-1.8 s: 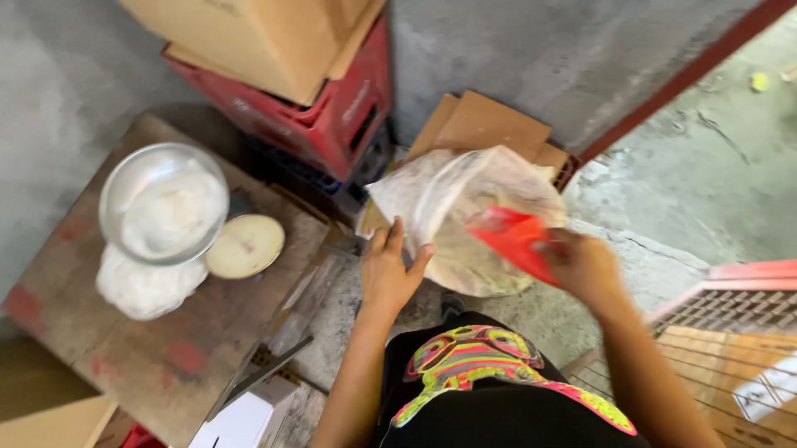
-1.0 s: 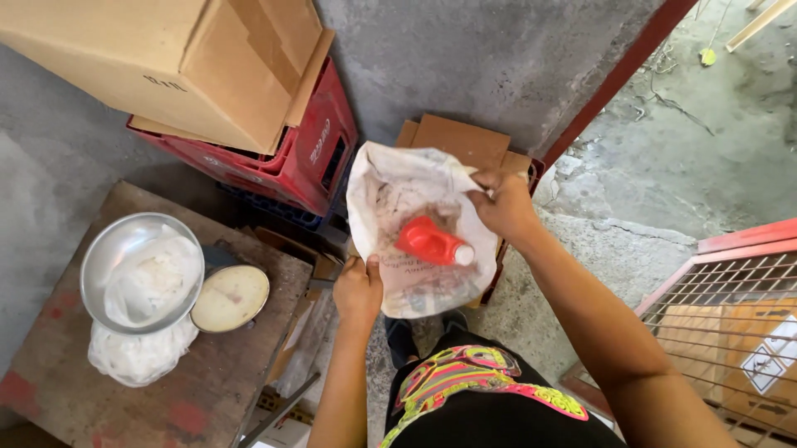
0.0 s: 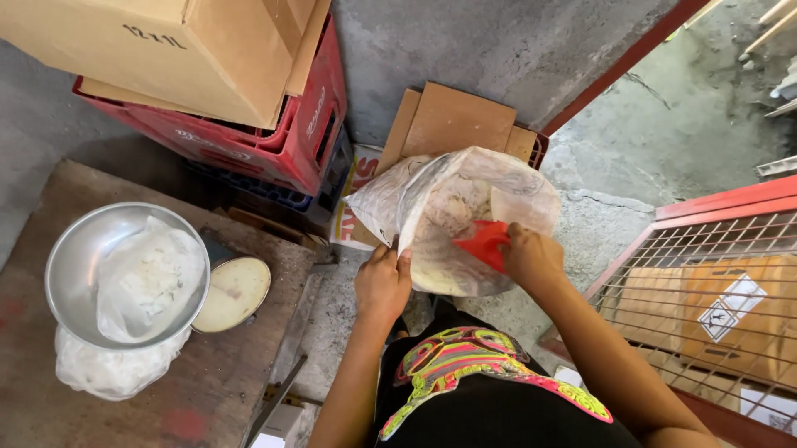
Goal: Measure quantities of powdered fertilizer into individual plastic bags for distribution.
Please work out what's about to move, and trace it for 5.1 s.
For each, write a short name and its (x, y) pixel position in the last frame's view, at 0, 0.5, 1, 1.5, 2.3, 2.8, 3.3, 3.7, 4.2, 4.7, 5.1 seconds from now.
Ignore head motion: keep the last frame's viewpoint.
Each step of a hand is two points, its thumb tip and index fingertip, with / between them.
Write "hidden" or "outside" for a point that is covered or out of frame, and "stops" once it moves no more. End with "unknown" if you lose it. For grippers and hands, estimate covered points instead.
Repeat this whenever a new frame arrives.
red plastic scoop: (486, 244) (483, 222) (474, 238) (451, 227) (464, 251) (450, 236) (475, 252) (452, 235) (499, 257) (490, 332) (140, 393)
left hand: (409, 252)/(398, 263) (409, 254)/(401, 263) (408, 255)/(400, 259) (408, 254)/(400, 261) (411, 255)/(401, 261) (406, 258)/(396, 246) (407, 256)/(399, 245) (410, 256)/(399, 263) (416, 262)/(399, 244) (299, 319)/(275, 305) (152, 325)/(117, 309)
right hand: (501, 246)/(512, 236) (498, 232)/(504, 228) (489, 236)/(501, 241) (465, 229)/(474, 225) (481, 252)/(491, 252) (466, 234)/(474, 231) (490, 245)/(500, 249) (464, 235)/(472, 229) (516, 251)/(515, 237) (514, 259)/(504, 237) (246, 275)/(246, 251)

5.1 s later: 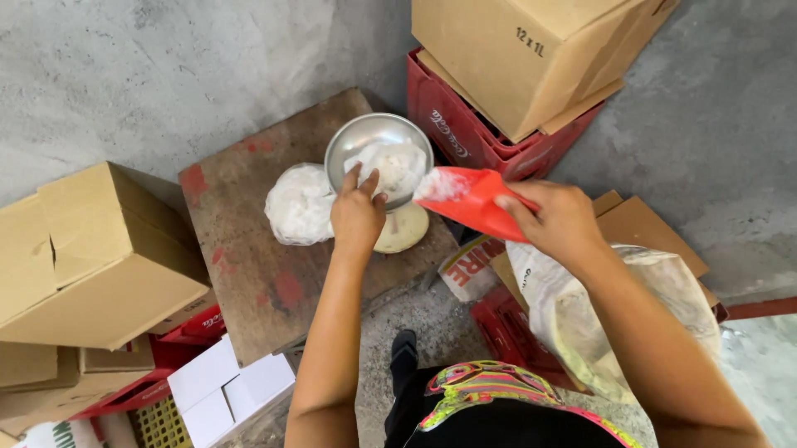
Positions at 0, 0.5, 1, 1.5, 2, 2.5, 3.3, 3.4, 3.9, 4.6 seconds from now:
red plastic scoop: (476, 202) (396, 154) (402, 140) (594, 251) (706, 371) (617, 301) (620, 309) (625, 317) (621, 333) (605, 304)
white woven fertilizer sack: (610, 317) (610, 317) (610, 317) (610, 317) (609, 298) (598, 300) (596, 312) stops
clear plastic bag of white powder: (391, 167) (378, 165) (376, 154) (397, 168) stops
left hand: (380, 197)/(376, 172) (356, 173)/(366, 147) (360, 174)/(362, 143) (488, 222)/(492, 197) (595, 304)/(584, 275) (576, 306)/(564, 279) (569, 305)/(562, 274) stops
right hand: (501, 201)/(505, 188) (409, 160)/(412, 156) (411, 152)/(422, 136) (633, 264)/(643, 257) (747, 390)/(752, 386) (630, 313)/(636, 317) (632, 320)/(642, 321) (638, 327)/(647, 332) (636, 343)/(644, 351) (623, 314)/(630, 319)

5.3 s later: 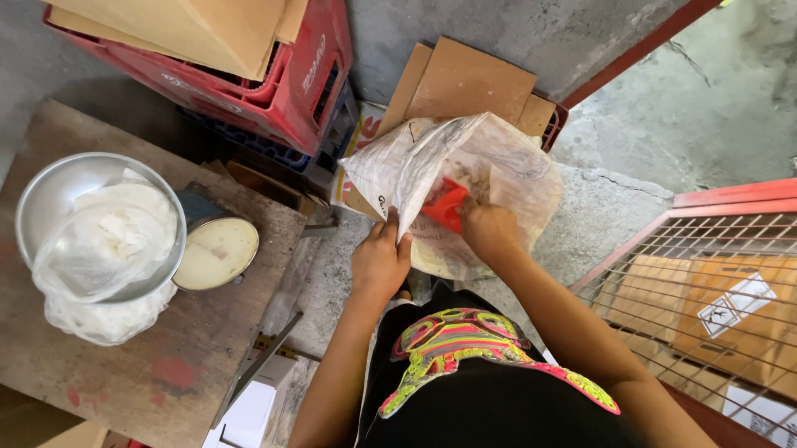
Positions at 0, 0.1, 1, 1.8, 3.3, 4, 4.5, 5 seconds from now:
red plastic scoop: (447, 205) (448, 207) (479, 248) (92, 253) (510, 236) (469, 198) (466, 200) (449, 189)
white woven fertilizer sack: (457, 192) (457, 193) (479, 174) (479, 174) (455, 181) (456, 179) (450, 182) (448, 183)
left hand: (408, 236)/(391, 208) (408, 237)/(390, 209) (368, 288)/(339, 262) (84, 253)/(18, 227) (406, 249)/(377, 221) (402, 247)/(379, 210) stops
right hand: (459, 212)/(469, 205) (462, 212)/(470, 204) (523, 250)/(524, 226) (114, 265)/(92, 237) (536, 238)/(543, 224) (477, 202)/(490, 200) (483, 201)/(490, 198) (463, 195)/(472, 191)

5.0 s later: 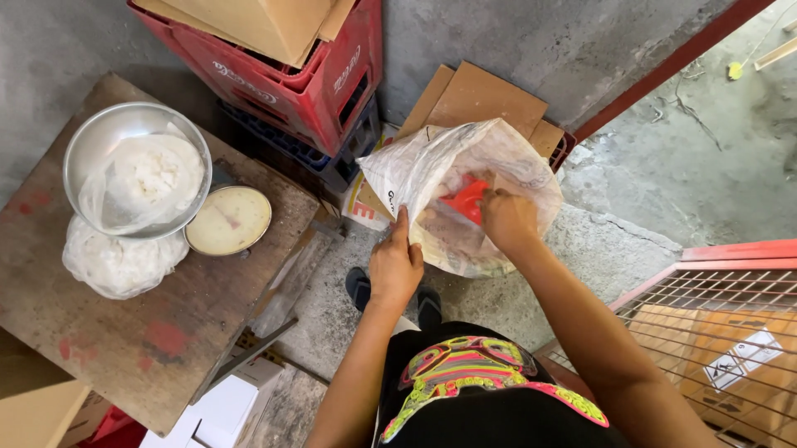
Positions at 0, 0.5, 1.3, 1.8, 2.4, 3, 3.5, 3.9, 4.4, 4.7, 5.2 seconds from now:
red plastic scoop: (467, 198) (469, 206) (463, 205) (496, 213) (443, 212) (208, 196) (79, 200) (116, 180) (388, 170) (497, 203) (460, 237)
white woven fertilizer sack: (466, 194) (465, 195) (465, 193) (478, 182) (445, 217) (445, 217) (445, 217) (445, 217) (445, 217) (445, 217) (450, 193)
clear plastic bag of white powder: (146, 180) (146, 180) (146, 180) (146, 180) (146, 180) (146, 180) (99, 206) (100, 190) (124, 181) stops
left hand: (415, 245)/(399, 205) (416, 245)/(400, 205) (417, 246)/(405, 206) (416, 237)/(401, 199) (306, 253)/(275, 218) (114, 259)/(77, 234) (70, 226)/(50, 201) (57, 227)/(21, 202) (307, 224)/(296, 199) (374, 237)/(365, 207) (401, 251)/(391, 216)
right hand: (480, 205)/(489, 203) (486, 208)/(493, 202) (475, 213)/(484, 205) (522, 224)/(526, 209) (484, 228)/(492, 209) (252, 193)/(241, 170) (123, 202)/(86, 186) (152, 186)/(137, 159) (426, 186)/(441, 170) (540, 218)/(551, 208) (478, 236)/(485, 232)

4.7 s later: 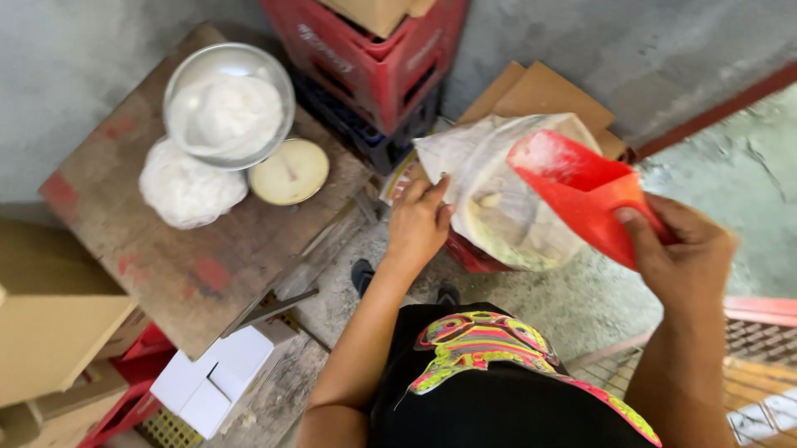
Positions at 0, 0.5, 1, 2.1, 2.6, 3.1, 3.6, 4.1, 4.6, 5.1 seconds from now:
red plastic scoop: (585, 193) (518, 231) (506, 213) (318, 125) (259, 87) (436, 152) (582, 212) (524, 226) (495, 222) (495, 222)
clear plastic bag of white powder: (229, 116) (229, 116) (229, 116) (229, 116) (225, 126) (237, 124) (237, 124) (237, 124) (237, 124) (228, 135)
left hand: (451, 209)/(449, 178) (470, 229)/(468, 193) (468, 227)/(468, 193) (227, 180)/(226, 165) (241, 175)/(239, 154) (353, 195)/(352, 170) (454, 230)/(455, 207) (453, 254)/(449, 229) (224, 220)/(203, 191) (191, 170)/(187, 150)
right hand: (631, 213)/(643, 205) (541, 231)/(547, 229) (529, 218)/(534, 210) (323, 115)/(327, 96) (257, 94)/(256, 72) (457, 155)/(464, 141) (617, 222)/(618, 221) (550, 218)/(551, 197) (331, 184)/(319, 152) (221, 165)/(195, 137)

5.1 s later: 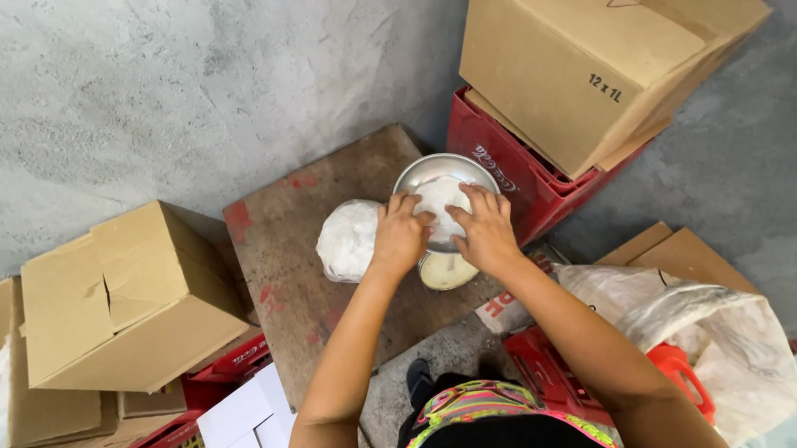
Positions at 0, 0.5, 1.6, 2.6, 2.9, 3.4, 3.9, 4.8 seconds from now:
clear plastic bag of white powder: (441, 207) (450, 207) (472, 179) (460, 185) (458, 214) (453, 223) (445, 214) (483, 181)
left hand: (426, 232)/(431, 216) (436, 193)/(434, 184) (485, 126)/(485, 124) (467, 191)/(476, 188) (480, 199)/(465, 215) (465, 216)/(464, 205) (452, 205)/(451, 195) (482, 163)/(484, 157)
right hand: (456, 237)/(450, 210) (452, 220)/(452, 177) (461, 213)/(458, 147) (490, 156)/(480, 97) (473, 184)/(462, 176) (470, 183)/(453, 188) (465, 202)/(453, 189) (467, 214)/(462, 224)

